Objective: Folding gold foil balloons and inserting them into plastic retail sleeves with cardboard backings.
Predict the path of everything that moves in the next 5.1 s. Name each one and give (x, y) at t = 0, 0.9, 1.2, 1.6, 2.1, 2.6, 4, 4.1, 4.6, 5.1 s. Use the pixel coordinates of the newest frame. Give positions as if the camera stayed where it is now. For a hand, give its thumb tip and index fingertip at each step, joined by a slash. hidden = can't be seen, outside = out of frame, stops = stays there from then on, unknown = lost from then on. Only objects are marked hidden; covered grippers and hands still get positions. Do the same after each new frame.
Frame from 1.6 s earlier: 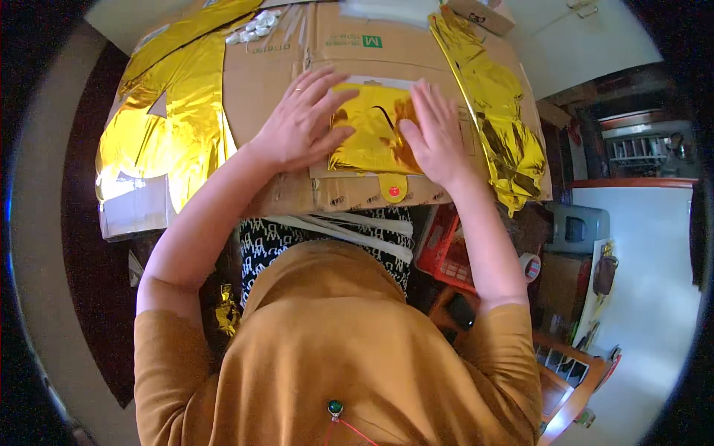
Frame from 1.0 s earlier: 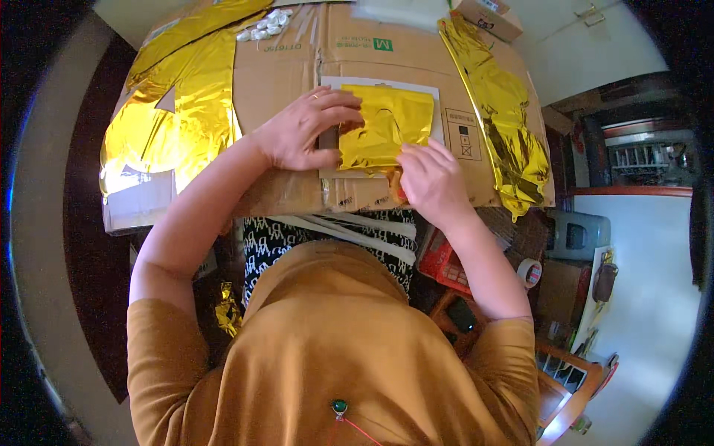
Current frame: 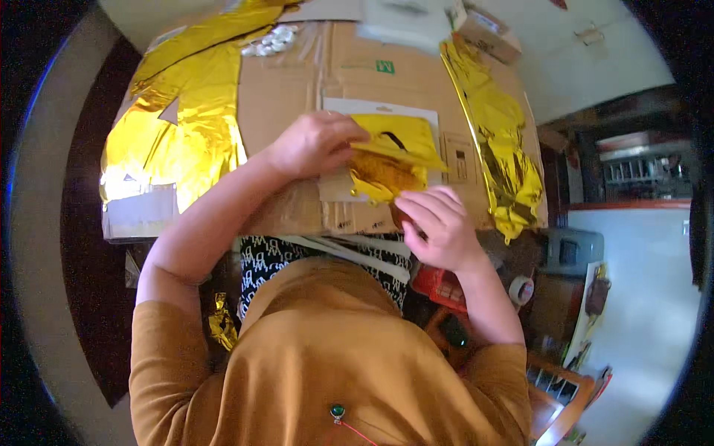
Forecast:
folded gold foil balloon: (393, 152) (374, 158) (388, 153) (387, 148) (390, 150) (391, 135) (390, 159) (380, 158) (380, 151) (380, 152)
small white ribbon coil: hidden (251, 52) (416, 198) hidden hidden hidden hidden hidden hidden hidden
left hand: (352, 151)/(364, 136) (357, 161)/(362, 151) (354, 141)/(364, 125) (356, 120)/(358, 107) (355, 124)/(358, 113) (358, 116)/(360, 106) (342, 182)/(373, 151) (333, 178)/(363, 131) (365, 160)/(364, 103) (373, 154)/(356, 95)
right hand: (412, 217)/(405, 199) (259, 56)/(262, 51) (422, 179)/(421, 179) (410, 202)/(412, 167) (423, 199)/(419, 185) (420, 159)/(422, 145) (415, 149)/(423, 122) (389, 146)/(407, 111) (384, 144)/(415, 109) (386, 147)/(416, 110)

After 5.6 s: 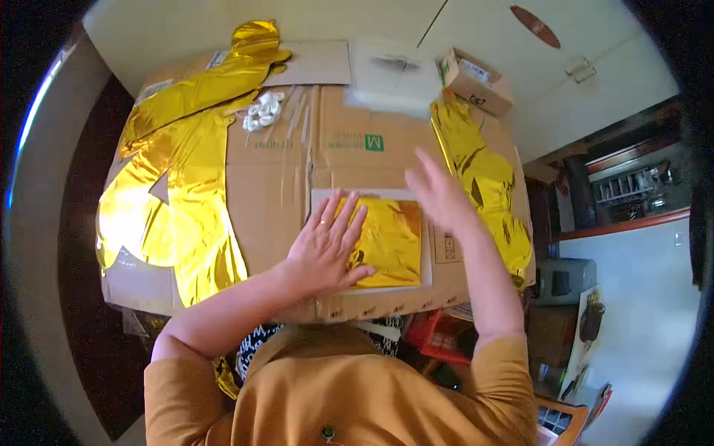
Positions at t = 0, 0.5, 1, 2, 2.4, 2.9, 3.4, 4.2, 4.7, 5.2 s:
folded gold foil balloon: (382, 241) (382, 241) (382, 241) (379, 298) (421, 321) (394, 287) (360, 311) (345, 369) (344, 320) (359, 282)
white cardboard backing card: (373, 240) (373, 240) (373, 240) (372, 293) (413, 315) (388, 282) (357, 305) (343, 363) (341, 318) (355, 280)
clear plastic sleeve with warning text: (390, 78) (392, 76) (383, 90) (367, 202) (369, 214) (366, 234) (349, 233) (344, 361) (340, 320) (355, 283)
left hand: (372, 269)/(359, 207) (365, 251)/(360, 197) (358, 78)/(365, 49) (330, 214)/(327, 206) (326, 227)/(325, 222) (329, 259)/(338, 251) (282, 248)/(278, 221) (279, 398)/(291, 382) (312, 369)/(271, 299) (321, 333)/(300, 284)
right hand: (404, 175)/(417, 149) (408, 77)/(416, 78) (381, 64)/(390, 65) (420, 327)/(420, 316) (435, 338)/(430, 332) (412, 311)/(410, 296) (381, 337)/(377, 327) (400, 380)/(392, 375) (395, 352)/(389, 319) (400, 325)/(397, 318)

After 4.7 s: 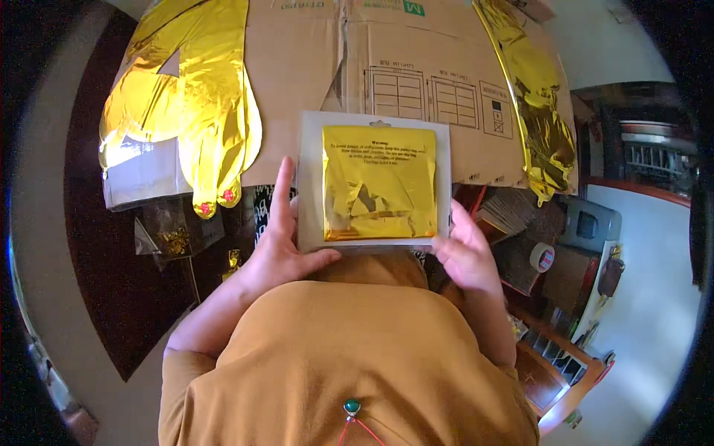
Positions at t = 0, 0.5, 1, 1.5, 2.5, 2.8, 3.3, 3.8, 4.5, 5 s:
folded gold foil balloon: (379, 183) (398, 141) (401, 131) (402, 128) (401, 158) (400, 149) (399, 152) (394, 160) (394, 161) (405, 145)
white cardboard backing card: (375, 181) (392, 139) (394, 127) (394, 125) (395, 156) (398, 149) (392, 153) (388, 159) (388, 158) (400, 142)
clear plastic sleeve with warning text: (375, 181) (392, 141) (394, 130) (394, 127) (394, 158) (394, 152) (392, 154) (387, 160) (388, 161) (400, 144)
left hand: (335, 248)/(290, 158) (349, 204)/(326, 144) (369, 181)/(390, 127) (381, 191)/(390, 112) (381, 218)/(399, 141) (387, 92)/(381, 72) (394, 89)/(387, 91) (395, 95)/(382, 95) (383, 94)/(387, 86) (387, 107)/(397, 71)
right hand: (438, 230)/(430, 194) (443, 201)/(438, 194) (447, 195)/(469, 168) (426, 167)/(448, 124) (440, 217)/(431, 200) (439, 209)/(430, 200) (430, 211)/(425, 193) (426, 212)/(418, 198) (427, 214)/(425, 199) (430, 198)/(428, 193)

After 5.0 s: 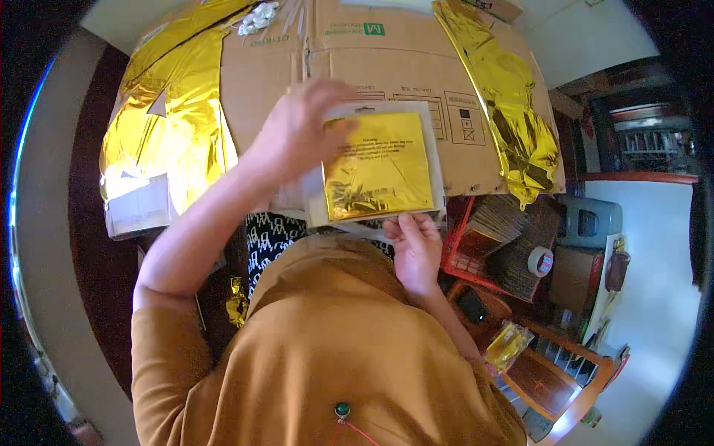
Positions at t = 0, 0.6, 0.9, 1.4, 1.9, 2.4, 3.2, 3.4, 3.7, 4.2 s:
folded gold foil balloon: (377, 165) (371, 144) (366, 146) (368, 141) (368, 141) (368, 140) (369, 137) (366, 133) (367, 133) (364, 127)
white cardboard backing card: (373, 163) (365, 140) (361, 144) (361, 139) (361, 139) (364, 139) (362, 134) (361, 130) stops
clear plastic sleeve with warning text: (373, 165) (365, 142) (362, 145) (361, 140) (361, 140) (364, 141) (362, 136) (361, 132) (363, 132) (362, 126)
left hand: (350, 132)/(356, 95) (363, 200)/(385, 163) (357, 206)/(380, 167) (366, 203)/(381, 167) (362, 205)/(372, 173) (350, 190)/(351, 179) (354, 190)/(352, 179) (351, 187)/(352, 177) (360, 189)/(368, 177) (387, 188)/(409, 177)
right hand: (406, 214)/(404, 210) (423, 198)/(431, 175) (423, 198)/(426, 180) (325, 34)/(336, 36) (343, 17)/(354, 26) (422, 223)/(429, 218) (431, 180)/(428, 159) (427, 177)/(428, 161) (437, 194)/(442, 182) (434, 205)/(441, 202)

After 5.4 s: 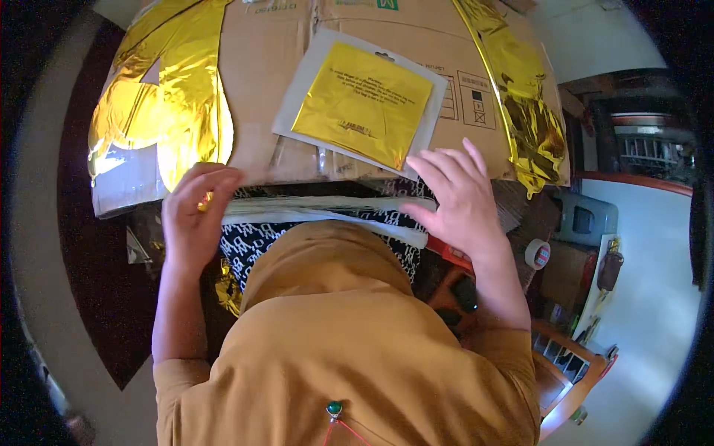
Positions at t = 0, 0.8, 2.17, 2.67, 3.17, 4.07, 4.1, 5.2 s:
folded gold foil balloon: (363, 105) (362, 111) (364, 106) (376, 160) hidden hidden hidden hidden
white cardboard backing card: (360, 103) (360, 107) (362, 104) (368, 155) hidden hidden hidden hidden
clear plastic sleeve with warning text: (360, 105) (360, 110) (362, 104) (368, 155) hidden hidden hidden hidden
gold number four foil balloon: (183, 85) (183, 85) (183, 85) (183, 85) (183, 85) (183, 65) (183, 64) (179, 51)
left hand: (226, 180)/(231, 174) (278, 196)/(276, 150) (361, 186)/(396, 130) (331, 211)/(359, 186) (344, 206)/(358, 185) (191, 112)/(190, 115) (190, 112)/(190, 115) (205, 76)/(195, 94)
right hand: (410, 204)/(416, 163) (401, 195)/(402, 166) (419, 114)/(451, 81) (414, 177)/(453, 131) (516, 247)/(521, 245) (213, 98)/(230, 111) (211, 99)/(229, 110) (221, 111)/(243, 124)

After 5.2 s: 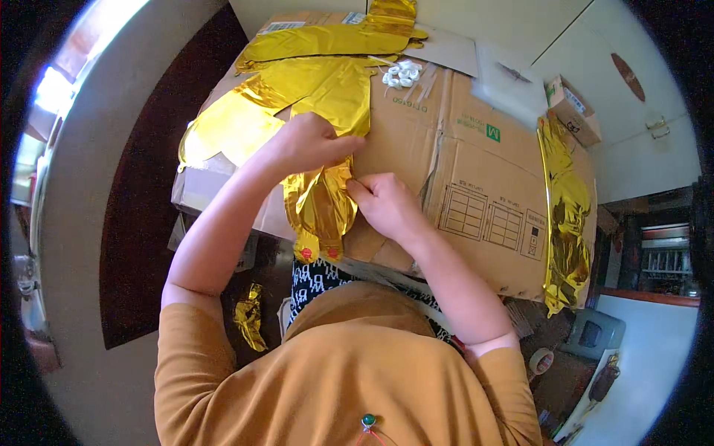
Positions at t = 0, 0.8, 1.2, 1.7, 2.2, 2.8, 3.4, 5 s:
gold number four foil balloon: (318, 103) (313, 111) (313, 115) (318, 120) (314, 122) (314, 137) (319, 137) (223, 68)
gold number four foil balloon: hidden (320, 213) (323, 220) (328, 222) (345, 210) (337, 224) hidden (318, 149)
left hand: (341, 144)/(322, 152) (324, 145)/(305, 137) (320, 142)/(303, 137) (327, 141)/(312, 144) (337, 181)/(312, 160) (298, 237)/(304, 226) (330, 204)/(325, 211) (139, 45)/(147, 52)
right hand: (348, 184)/(358, 199) (340, 253)/(337, 223) (374, 218)/(384, 220) (341, 235)/(338, 245) (355, 222)/(366, 212) (359, 208)/(368, 183) (362, 195)/(364, 199) (326, 142)/(335, 105)

